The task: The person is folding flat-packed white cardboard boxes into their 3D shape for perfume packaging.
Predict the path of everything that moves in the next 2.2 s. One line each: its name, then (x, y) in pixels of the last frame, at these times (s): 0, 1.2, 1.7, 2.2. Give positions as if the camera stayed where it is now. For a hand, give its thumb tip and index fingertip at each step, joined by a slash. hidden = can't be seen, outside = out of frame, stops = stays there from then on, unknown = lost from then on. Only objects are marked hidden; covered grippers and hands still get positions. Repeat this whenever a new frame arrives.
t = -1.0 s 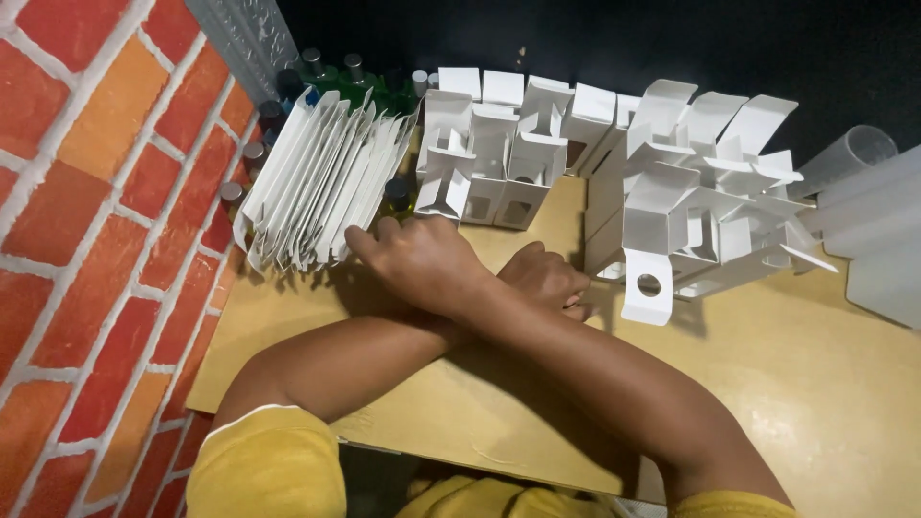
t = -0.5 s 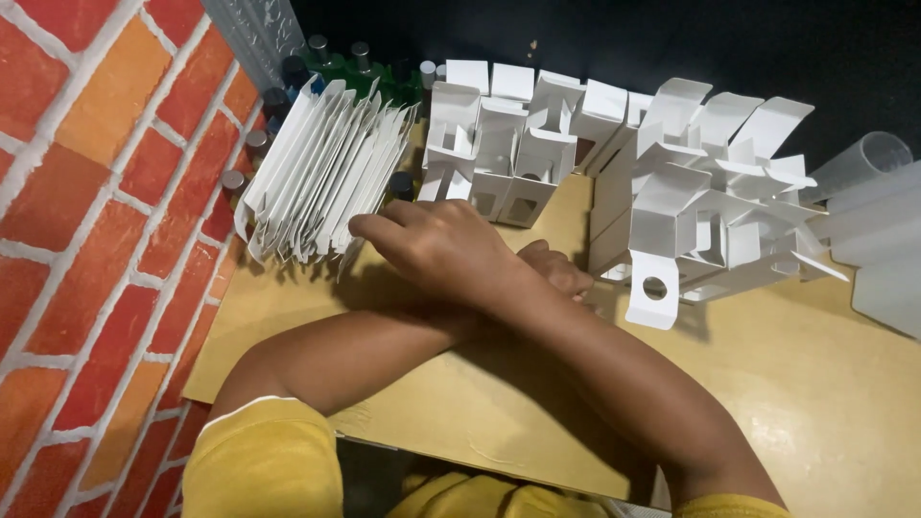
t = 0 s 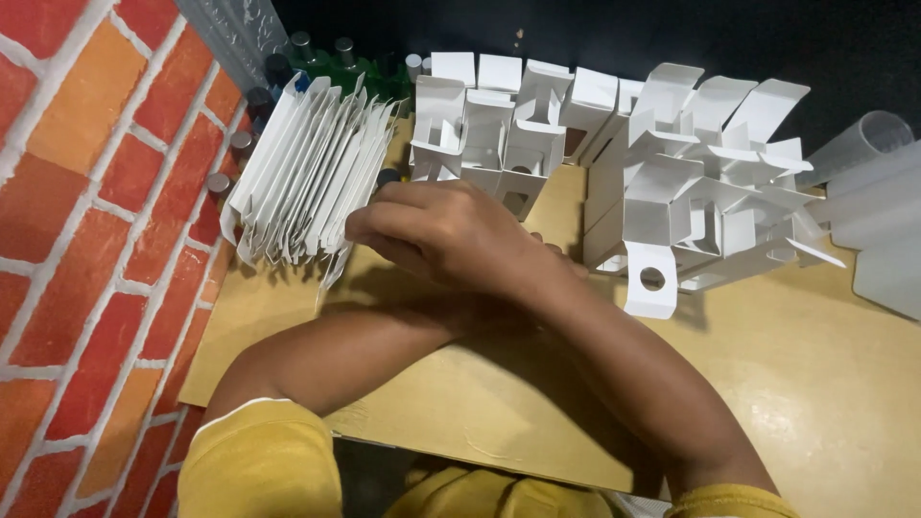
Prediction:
flat white cardboard perfume box: (361, 199) (367, 266) (494, 383) (525, 400)
left hand: (587, 305)/(570, 299) (597, 303)/(567, 297) (602, 311)/(554, 312) (587, 257)/(570, 273)
right hand: (357, 231)/(355, 234) (417, 270)/(411, 267) (617, 384)/(601, 368) (563, 325)/(566, 320)

